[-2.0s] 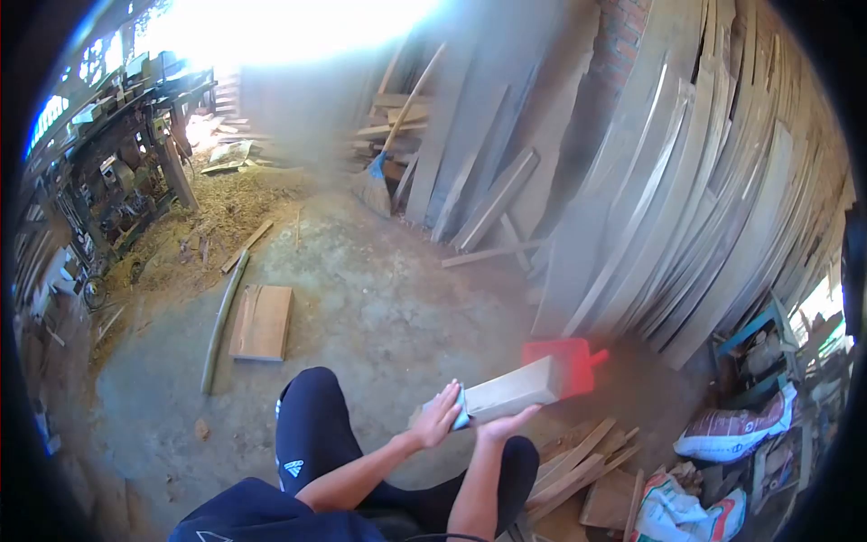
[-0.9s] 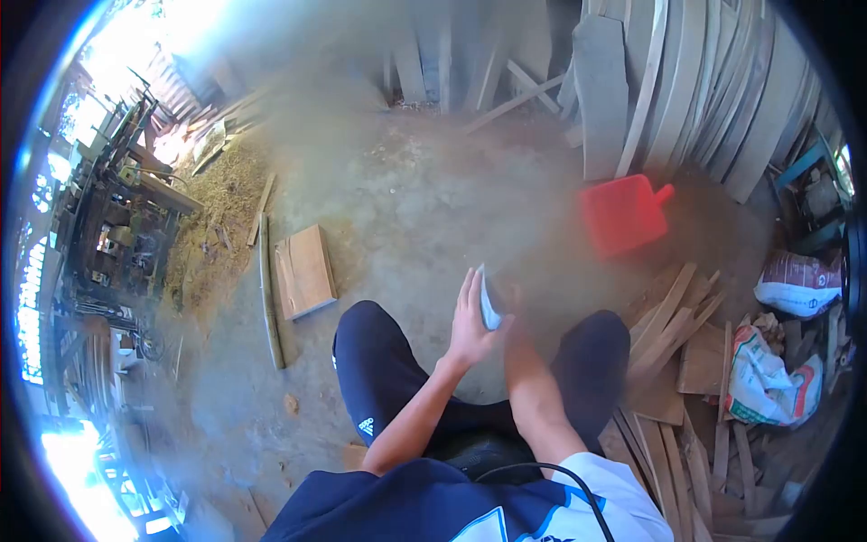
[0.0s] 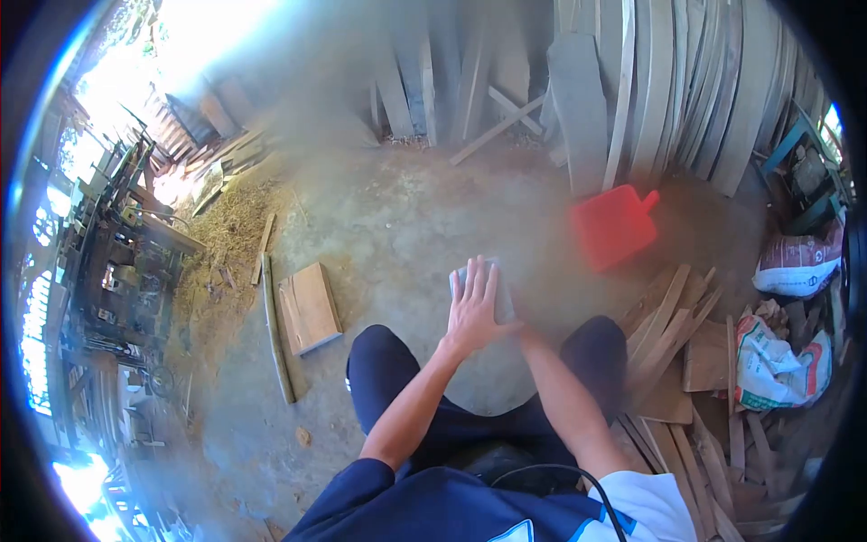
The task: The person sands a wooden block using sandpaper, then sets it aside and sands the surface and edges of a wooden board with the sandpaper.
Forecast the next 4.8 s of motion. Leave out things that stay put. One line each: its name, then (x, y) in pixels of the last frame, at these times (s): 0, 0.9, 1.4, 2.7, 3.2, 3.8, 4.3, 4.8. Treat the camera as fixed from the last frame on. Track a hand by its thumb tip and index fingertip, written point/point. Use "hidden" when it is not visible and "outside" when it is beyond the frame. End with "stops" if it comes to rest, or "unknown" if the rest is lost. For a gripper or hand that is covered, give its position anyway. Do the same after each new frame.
blue-grey sandpaper: (482, 290) (476, 265) (491, 272) hidden (497, 268) (493, 270) (494, 281) (498, 277)
left hand: (518, 319)/(489, 265) (511, 278)/(485, 248) (525, 289)/(503, 256) unknown
right hand: (481, 308)/(493, 278) (487, 300)/(495, 281) (498, 296)/(502, 281) (504, 293)/(502, 277) (491, 302)/(500, 280) (491, 296)/(502, 276) (495, 291)/(494, 281) (498, 297)/(507, 275)

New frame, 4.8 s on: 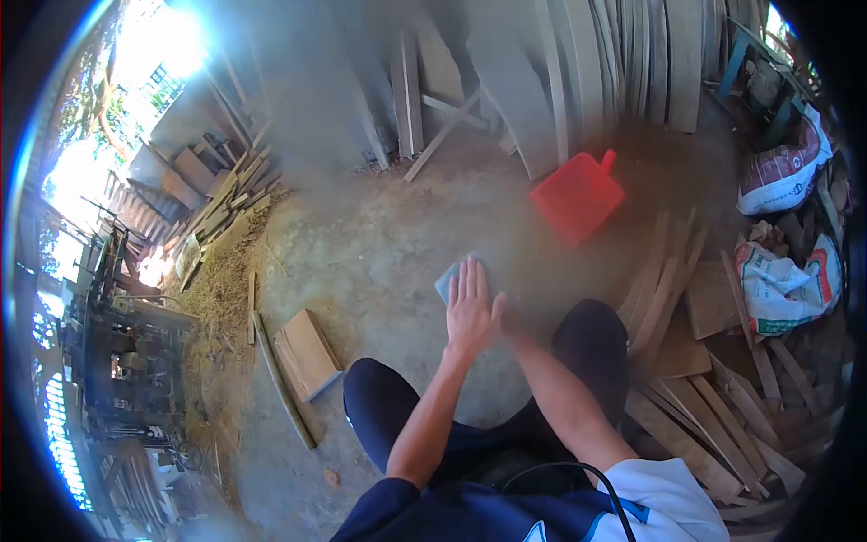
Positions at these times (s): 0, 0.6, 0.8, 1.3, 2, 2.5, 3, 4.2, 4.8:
long pale wooden block: hidden hidden hidden hidden hidden hidden hidden (478, 288) (533, 257)
blue-grey sandpaper: (461, 282) (456, 294) (453, 280) (456, 286) (451, 273) (438, 274) (432, 280) (435, 327) (494, 330)
left hand: (503, 296)/(476, 266) (497, 306)/(467, 275) (499, 291)/(468, 259) (498, 296)/(465, 265) (484, 273)/(450, 250) (489, 278)/(449, 252) (487, 283)/(444, 258) (410, 313)/(408, 303) (484, 325)/(484, 313)
right hand: (472, 300)/(476, 277) (478, 285)/(464, 275) (466, 295)/(464, 278) (480, 272)/(469, 268) (462, 299)/(468, 282) (462, 293)/(460, 281) (459, 291)/(458, 276) (473, 289)/(494, 267) (564, 204)/(571, 210)

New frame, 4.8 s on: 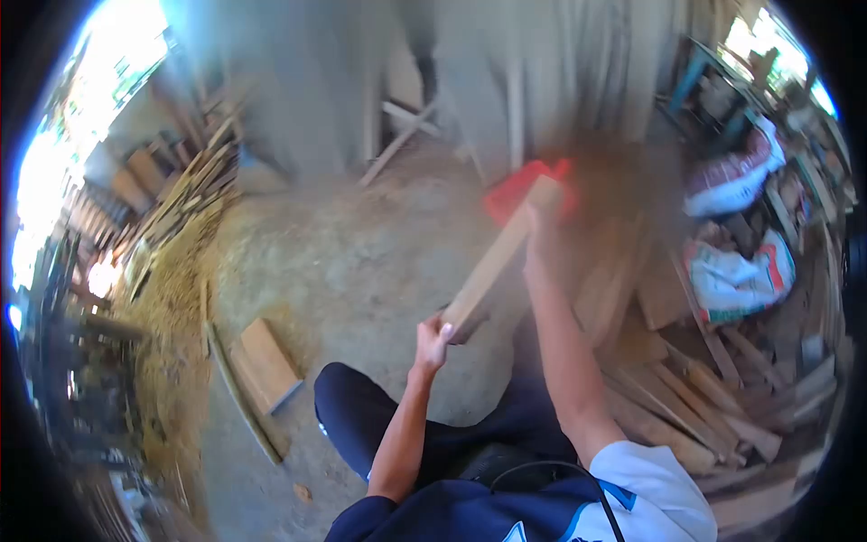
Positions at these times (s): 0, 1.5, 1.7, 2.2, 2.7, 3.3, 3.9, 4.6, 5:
long pale wooden block: (499, 255) (623, 283) (624, 278) hidden hidden hidden hidden hidden hidden
blue-grey sandpaper: (463, 327) (472, 294) (469, 296) (381, 276) (371, 322) (473, 307) (460, 310) (436, 304) (422, 304)
rectangular wooden board: (267, 366) (267, 366) (267, 366) (267, 366) (267, 366) (265, 365) (270, 363) (293, 367) (310, 375)
left hand: (454, 322)/(451, 311) (467, 280)/(463, 280) (457, 274)/(453, 276) (365, 287)/(365, 274) (349, 345)/(346, 342) (272, 387)/(264, 414) (278, 385)/(263, 414) (319, 379)/(283, 394) (314, 382)/(286, 388)
right hand: (530, 204)/(533, 211) (631, 282)/(632, 292) (632, 285)/(633, 296) (544, 235)/(547, 231) (371, 322)/(373, 317) (470, 299)/(478, 293) (460, 304)/(467, 298) (436, 300)/(442, 294) (425, 302)/(431, 298)

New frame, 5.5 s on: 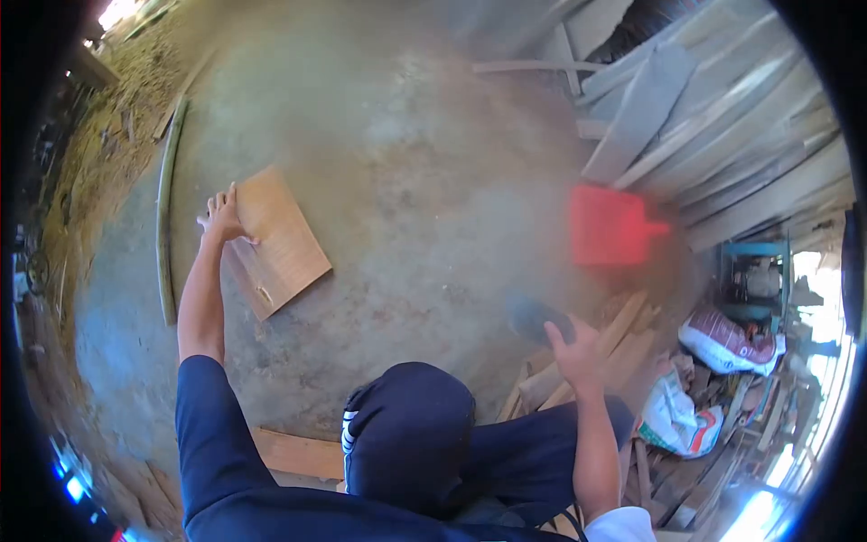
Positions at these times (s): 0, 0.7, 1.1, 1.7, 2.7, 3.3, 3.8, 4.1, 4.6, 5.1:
blue-grey sandpaper: (539, 322) (527, 324) (529, 328) (464, 317) (475, 305) (491, 292) (516, 257) (510, 252) (482, 224) (460, 230)
rectangular wooden board: (272, 241) (273, 243) (271, 244) (304, 265) (432, 289) (445, 285) (454, 236) (449, 231) (454, 223) (453, 219)
left hand: (251, 247)/(230, 184) (246, 224)/(198, 222) (245, 229)/(205, 211) (269, 261)/(225, 247) (383, 305)/(372, 301) (402, 269)/(389, 245) (401, 252)/(388, 209) (402, 243)/(397, 211) (413, 237)/(393, 209) (404, 236)/(391, 209)
right hand: (551, 327)/(558, 327) (542, 328)/(548, 330) (541, 329)/(546, 330) (470, 304)/(462, 296) (482, 296)/(486, 296) (502, 286)/(500, 283) (533, 262)/(532, 250) (532, 254)/(530, 242) (492, 249)/(487, 219) (437, 258)/(455, 217)

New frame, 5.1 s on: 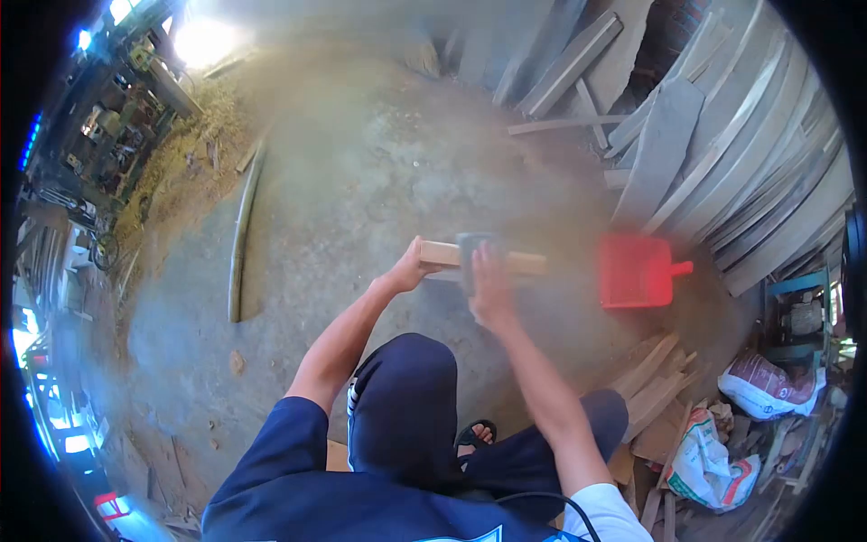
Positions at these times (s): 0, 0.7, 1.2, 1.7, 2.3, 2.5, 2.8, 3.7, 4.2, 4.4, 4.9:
blue-grey sandpaper: (480, 262) (435, 258) (447, 255) (492, 259) (486, 266) (442, 252) (456, 247) (475, 262) (441, 254) (483, 255) (452, 251)
right hand: (461, 284)/(476, 251) (440, 277)/(436, 249) (443, 275)/(447, 250) (471, 272)/(476, 250) (461, 260)/(472, 240) (438, 269)/(444, 245) (447, 260)/(459, 240) (449, 267)/(468, 246) (432, 273)/(445, 248) (451, 266)/(464, 244) (432, 262)/(446, 239)

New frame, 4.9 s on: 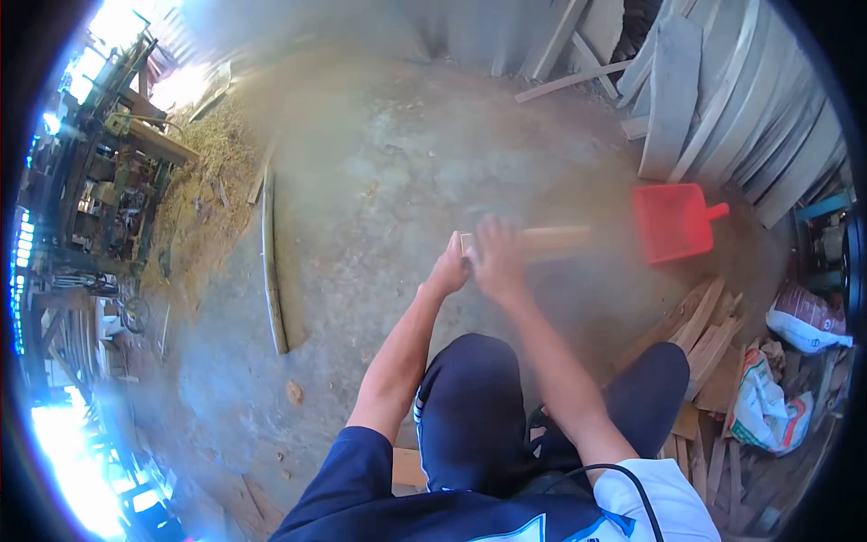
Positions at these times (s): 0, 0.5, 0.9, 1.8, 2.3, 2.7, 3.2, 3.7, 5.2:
blue-grey sandpaper: (494, 240) (519, 241) (540, 241) (566, 253) (568, 263) (587, 298) (579, 296) (551, 282) (532, 269)
rectangular wooden board: (526, 244) (526, 244) (526, 245) (524, 247) (525, 269) (521, 286) stops
left hand: (471, 259)/(466, 234) (472, 259)/(467, 239) (468, 262)/(466, 241) (467, 264)/(467, 241) (468, 283)/(473, 264) (469, 328)/(465, 291) (492, 315)/(466, 279) unknown
right hand: (476, 256)/(486, 229) (508, 259)/(516, 232) (526, 256)/(534, 232) (545, 265)/(555, 240) (553, 280)/(565, 260) (600, 297)/(588, 306) (572, 290)/(580, 283) (536, 291)/(546, 275) (530, 283)/(537, 268)

